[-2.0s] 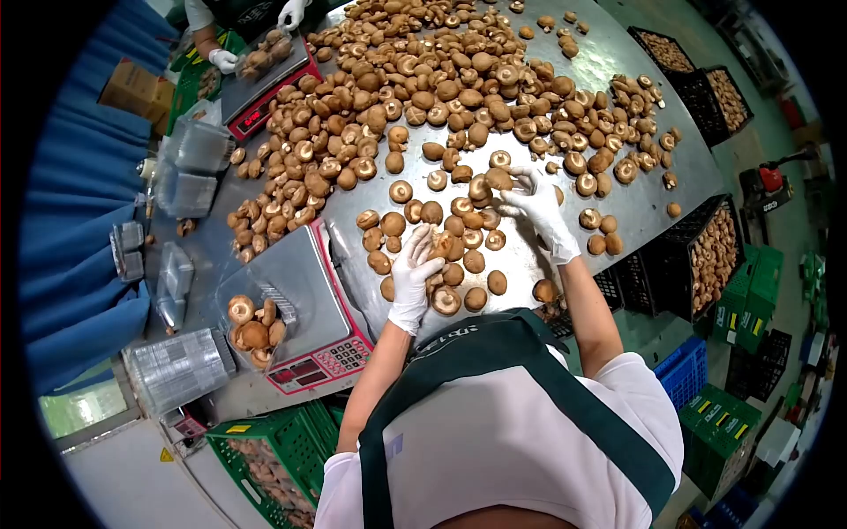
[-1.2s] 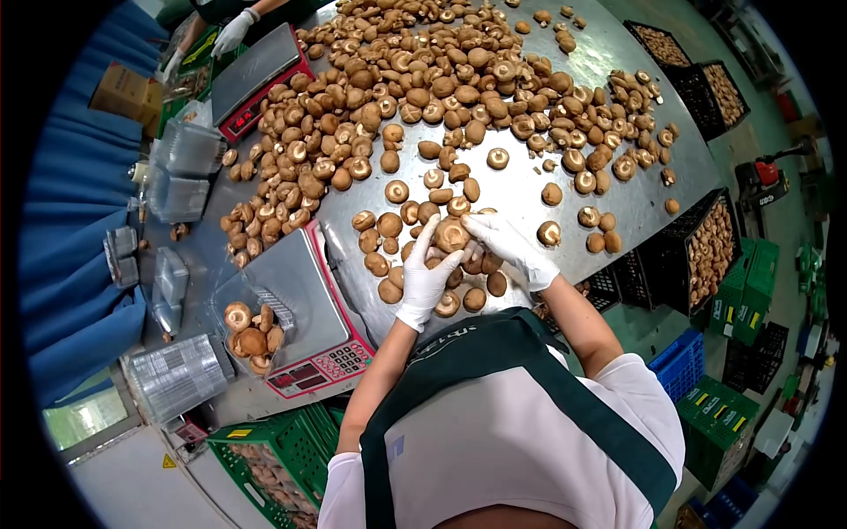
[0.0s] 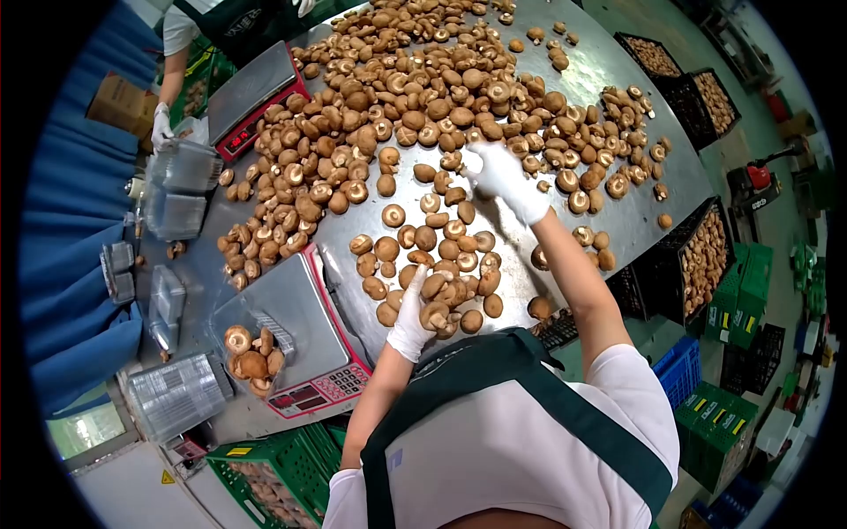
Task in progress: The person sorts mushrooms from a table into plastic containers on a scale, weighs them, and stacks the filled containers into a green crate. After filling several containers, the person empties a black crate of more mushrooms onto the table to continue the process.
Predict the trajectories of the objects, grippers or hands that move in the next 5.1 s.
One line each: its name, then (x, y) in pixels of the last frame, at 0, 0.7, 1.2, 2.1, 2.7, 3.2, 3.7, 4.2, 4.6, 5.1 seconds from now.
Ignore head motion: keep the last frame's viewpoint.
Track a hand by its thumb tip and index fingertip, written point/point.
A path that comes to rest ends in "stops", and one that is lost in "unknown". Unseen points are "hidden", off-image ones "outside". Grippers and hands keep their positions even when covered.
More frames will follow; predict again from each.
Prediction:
handful of brown mushrooms: (437, 300) (435, 301) (423, 304) (333, 333) (232, 385) (118, 433) (146, 412) stops
brown mushroom: hidden hidden hidden hidden hidden hidden (358, 289) (376, 272) (298, 301) (272, 317)
left hand: (417, 267)/(450, 273) (426, 278)/(447, 269) (405, 281)/(426, 262) (330, 343)/(325, 303) (244, 395)/(217, 365) (121, 423)/(108, 425) (159, 394)/(151, 379) (375, 366)/(387, 346) (346, 388)/(339, 369) (224, 404)/(216, 394)
right hand: (473, 170)/(468, 150) (476, 163)/(478, 136) (462, 157)/(450, 162) (435, 259)/(432, 237) (397, 265)/(393, 250) (344, 271)/(331, 276) (324, 283)/(304, 288) (344, 262)/(325, 273) (259, 336)/(255, 309) (269, 325)/(266, 300)

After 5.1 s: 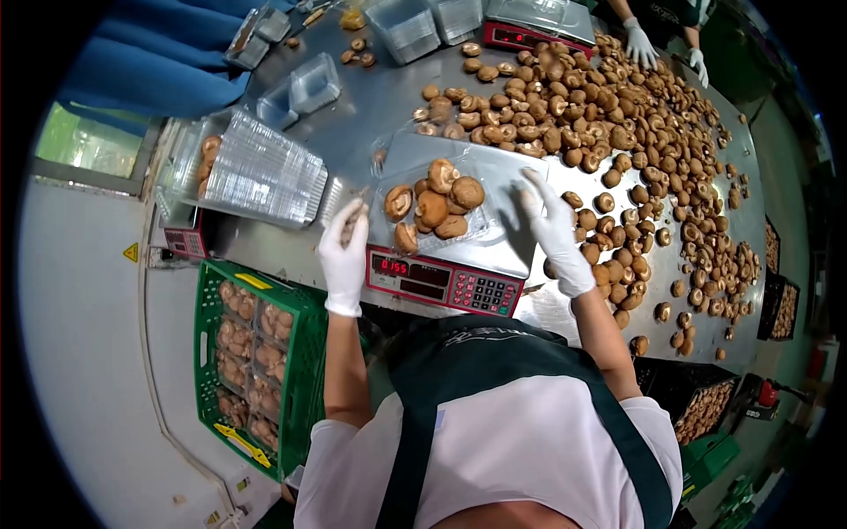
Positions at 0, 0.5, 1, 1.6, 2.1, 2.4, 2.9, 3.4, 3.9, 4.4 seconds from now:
brown mushroom: (442, 176) (443, 172) (410, 195) (404, 215) (412, 213) (411, 210) (455, 199) (468, 207) (473, 207) (480, 207)
left hand: (363, 220)/(357, 203) (450, 178)/(437, 150) (415, 206)/(410, 179) (412, 226)/(399, 198) (427, 233)/(391, 189) (419, 231)/(398, 192) (472, 221)/(462, 177) (483, 222)/(476, 178) (474, 209)/(467, 177) (475, 203)/(468, 172)
right hand: (522, 193)/(524, 171) (572, 227)/(575, 209) (548, 251)/(550, 232) (551, 438)/(536, 418) (608, 453)/(622, 418) (615, 398)/(622, 351) (619, 291)/(632, 275) (670, 359)/(675, 360) (685, 344)/(696, 338) (694, 342)/(697, 340)

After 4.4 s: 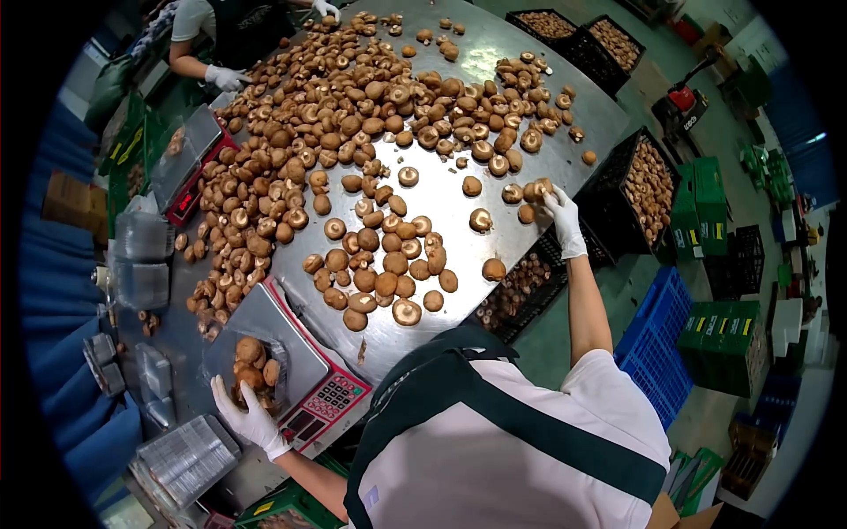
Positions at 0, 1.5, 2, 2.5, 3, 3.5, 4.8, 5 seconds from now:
small brown mushroom: (544, 189) (253, 378) (253, 378) hidden hidden hidden hidden hidden
left hand: (240, 385)/(217, 377) (217, 444)/(203, 442) (191, 386)/(196, 381) (231, 383)/(205, 372) (256, 389)/(231, 364) (251, 385)/(226, 367) (230, 422)/(211, 423) (218, 436)/(211, 436)
right hand: (542, 194)/(546, 186) (249, 328)/(231, 312) (268, 319)/(259, 306) (329, 286)/(325, 276) (512, 177)/(512, 174) (498, 178)/(502, 158) unknown

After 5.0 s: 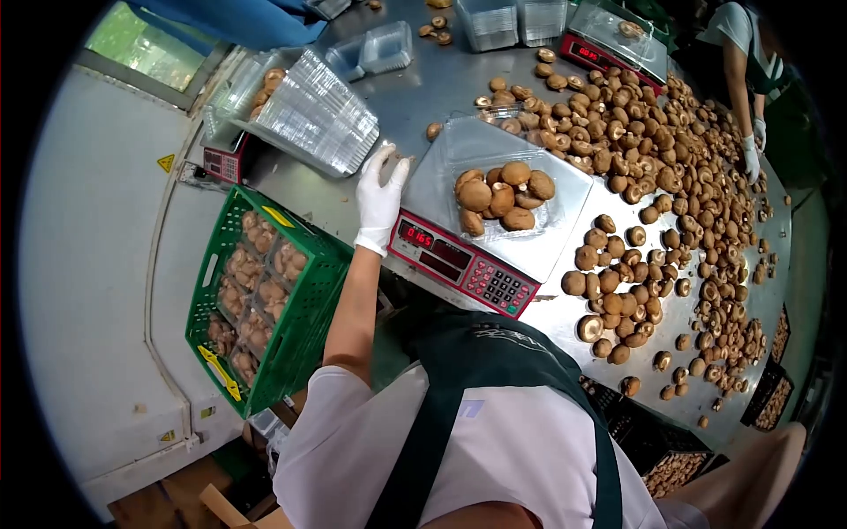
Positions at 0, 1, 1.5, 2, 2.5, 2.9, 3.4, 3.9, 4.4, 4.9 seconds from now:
clear plastic clamshell container: (503, 193) (505, 195) (510, 195) (510, 194) (513, 201) (497, 192) (497, 192) (497, 192) (405, 235) (220, 241)
brown mushroom: (540, 185) (540, 185) (540, 191) (540, 196) (537, 204) (437, 233) hidden hidden hidden hidden
left hand: (406, 162)/(392, 149) (462, 195)/(452, 168) (468, 224)/(459, 212) (465, 228)/(463, 228) (462, 236)/(463, 230) (376, 237)/(382, 232) (369, 240)/(372, 234) (413, 252)/(417, 245) (395, 261)/(396, 242) (221, 256)/(225, 251)

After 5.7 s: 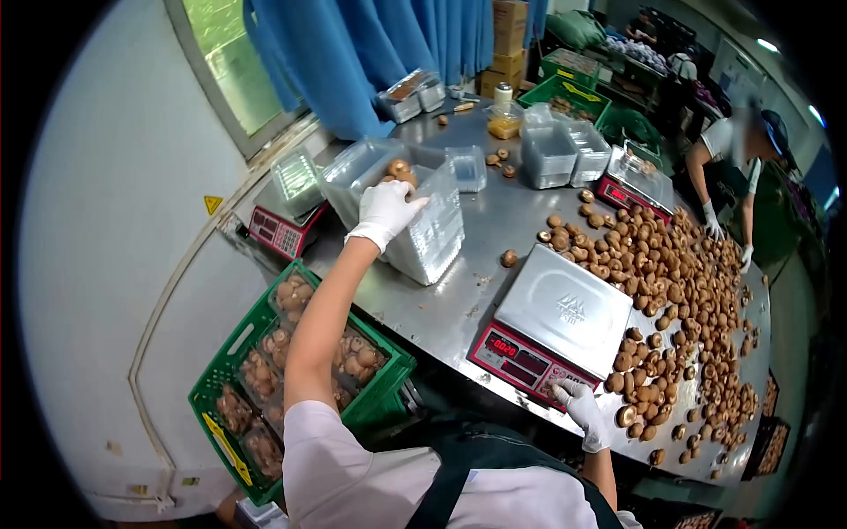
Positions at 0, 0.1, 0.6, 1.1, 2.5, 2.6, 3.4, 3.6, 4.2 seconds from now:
clear plastic clamshell container: (394, 173) (397, 172) (393, 170) (486, 177) (579, 322) stops
handful of brown mushrooms: (398, 173) (401, 173) (402, 167) (496, 171) (568, 327) stops
large brown mushroom: hidden hidden hidden hidden (634, 436) (640, 464) hidden hidden hidden
left hand: (422, 197)/(411, 192) (423, 195)/(410, 196) (411, 178)/(406, 176) (497, 208)/(497, 199) (617, 431)/(642, 410) (619, 430)/(642, 411) (650, 404)/(657, 383) (656, 396)/(655, 382) (669, 392)/(669, 376)
right hand: (554, 387)/(551, 385) (560, 393)/(556, 392) (565, 395)/(561, 393) (575, 395)/(572, 391) (635, 434)/(635, 426) (636, 462)/(647, 459) (654, 426)/(670, 410) (658, 421)/(670, 407) (682, 395)/(684, 388)

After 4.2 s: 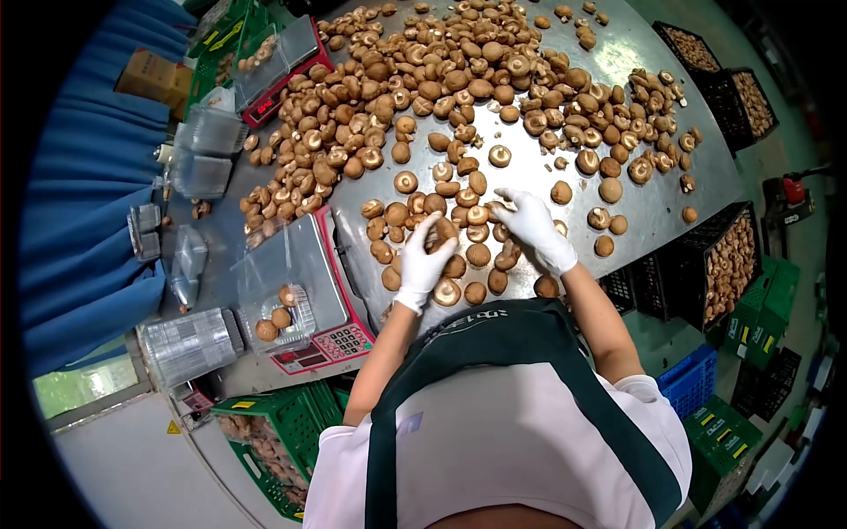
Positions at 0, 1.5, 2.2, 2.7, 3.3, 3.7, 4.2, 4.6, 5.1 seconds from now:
handful of brown mushrooms: (442, 233) (422, 284) (381, 297) (411, 304) (373, 300) (263, 307) (252, 312) stops
large brown mushroom with pale underside: (446, 292) (446, 292) (446, 292) (446, 292) (446, 292) (446, 292) (446, 292) (450, 291) (440, 271)
left hand: (451, 242)/(440, 217) (391, 257)/(417, 254) (380, 294)/(382, 266) (392, 271)/(421, 273) (359, 281)/(384, 262) (271, 314)/(249, 295) (301, 303)/(281, 280) (446, 306)/(448, 276) (415, 277)/(441, 264)
right hand: (494, 210)/(498, 192) (477, 213)/(451, 225) (450, 271)/(441, 246) (446, 238)/(448, 242) (462, 248)/(454, 232) (459, 251)/(456, 240) (479, 243)/(475, 233) (484, 283)/(479, 265) (481, 265)/(481, 249)

